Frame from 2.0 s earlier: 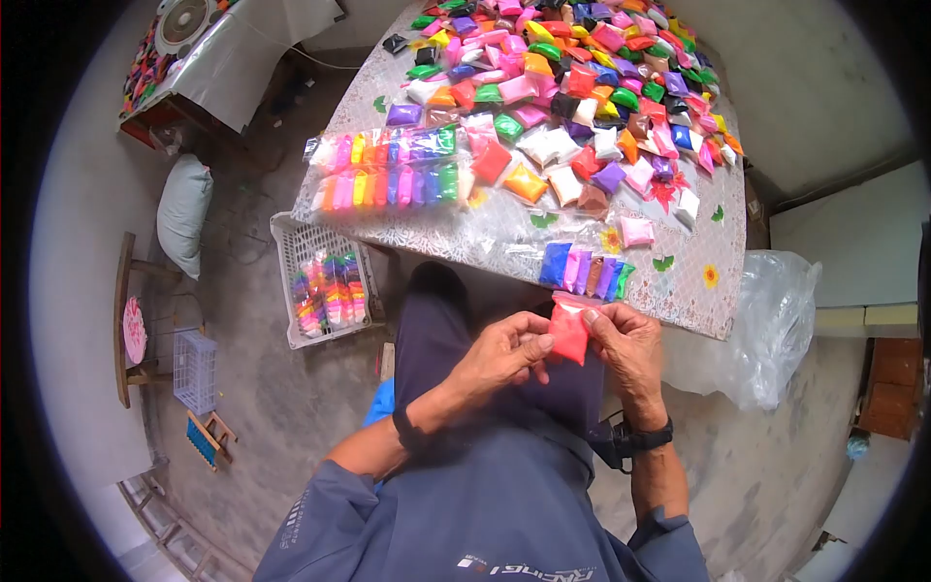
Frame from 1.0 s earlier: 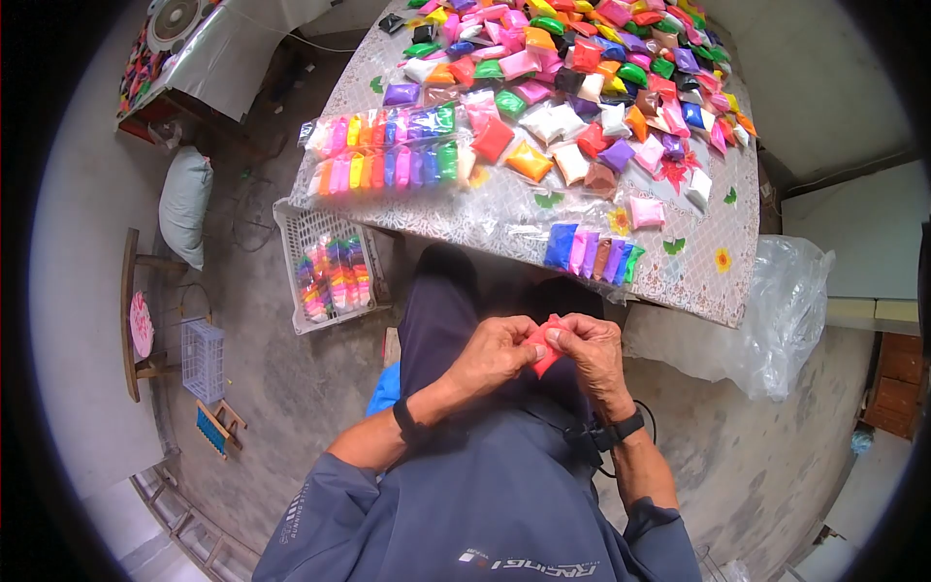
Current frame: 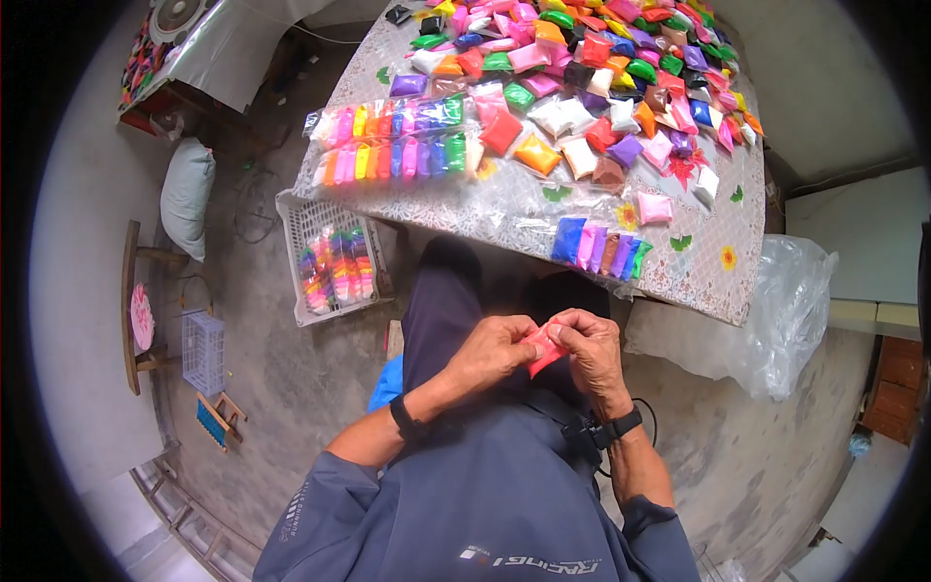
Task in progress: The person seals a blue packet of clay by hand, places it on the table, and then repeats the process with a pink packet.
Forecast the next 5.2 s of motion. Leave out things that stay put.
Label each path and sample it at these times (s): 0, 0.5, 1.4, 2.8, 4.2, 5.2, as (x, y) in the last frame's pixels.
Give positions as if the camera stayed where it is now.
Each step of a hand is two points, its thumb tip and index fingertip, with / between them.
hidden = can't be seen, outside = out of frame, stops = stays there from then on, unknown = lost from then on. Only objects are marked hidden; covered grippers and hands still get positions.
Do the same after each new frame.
coral pink clay packet: (544, 348) (544, 337) (536, 335) (526, 342) (528, 332) (534, 334)
left hand: (541, 347)/(538, 348) (536, 340)/(538, 340) (535, 331)/(535, 329) (525, 323)/(528, 321) stops
right hand: (554, 324)/(548, 324) (543, 342)/(539, 333) (543, 332)/(536, 327) (530, 335)/(525, 329) (532, 330)/(525, 324) (538, 327)/(532, 321)

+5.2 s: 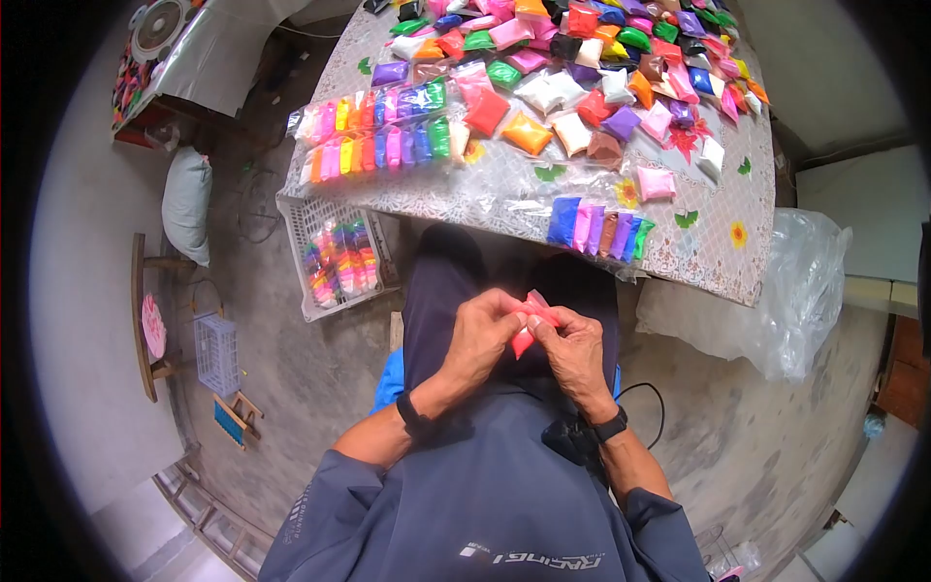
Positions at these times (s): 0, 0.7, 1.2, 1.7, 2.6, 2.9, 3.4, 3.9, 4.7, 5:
coral pink clay packet: (529, 323) (532, 316) (533, 315) (534, 316) (519, 339) (519, 343) (515, 348) (517, 349) (519, 330) (519, 332)
left hand: (522, 312)/(526, 308) (531, 321)/(529, 302) (532, 333)/(525, 290) (532, 335)/(534, 303) (519, 317)/(527, 315) (519, 326)/(519, 319) (517, 324)/(520, 324) (513, 312)/(518, 320) (518, 330)/(522, 316) (522, 330)/(524, 317)
right hand: (532, 316)/(527, 309) (536, 320)/(529, 310) (528, 324)/(521, 306) (530, 316)/(520, 312) (518, 332)/(513, 341) (513, 350)/(511, 353) (515, 356)/(514, 356) (530, 350)/(519, 355) (537, 331)/(521, 335) (537, 327)/(533, 311)

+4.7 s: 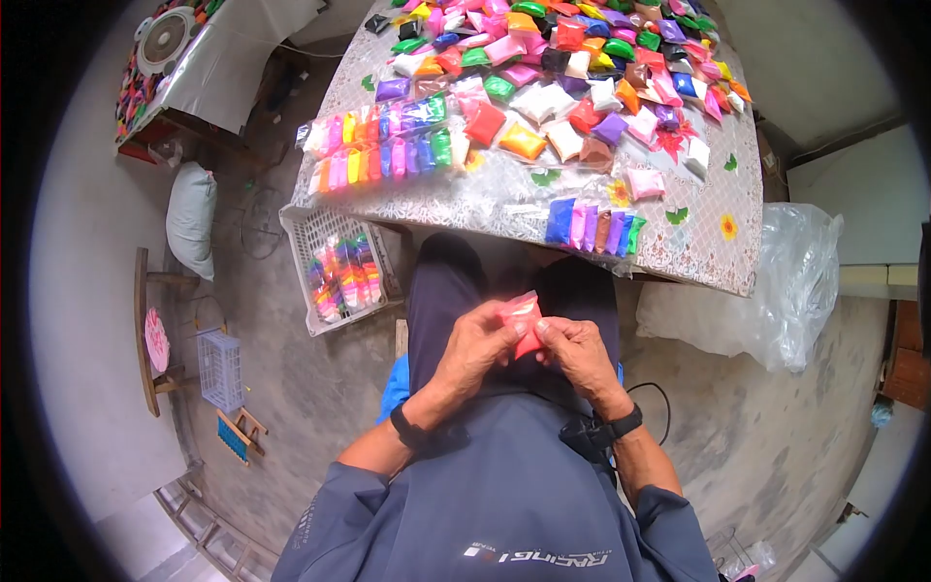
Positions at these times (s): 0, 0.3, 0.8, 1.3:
coral pink clay packet: (522, 323) (523, 325) (537, 321) (547, 312)
left hand: (522, 322)/(525, 310) (526, 321)/(527, 311) (541, 318)/(541, 303) (550, 323)/(539, 280)
right hand: (539, 322)/(524, 328) (539, 319)/(535, 305) (568, 301)/(572, 282) (574, 304)/(580, 276)

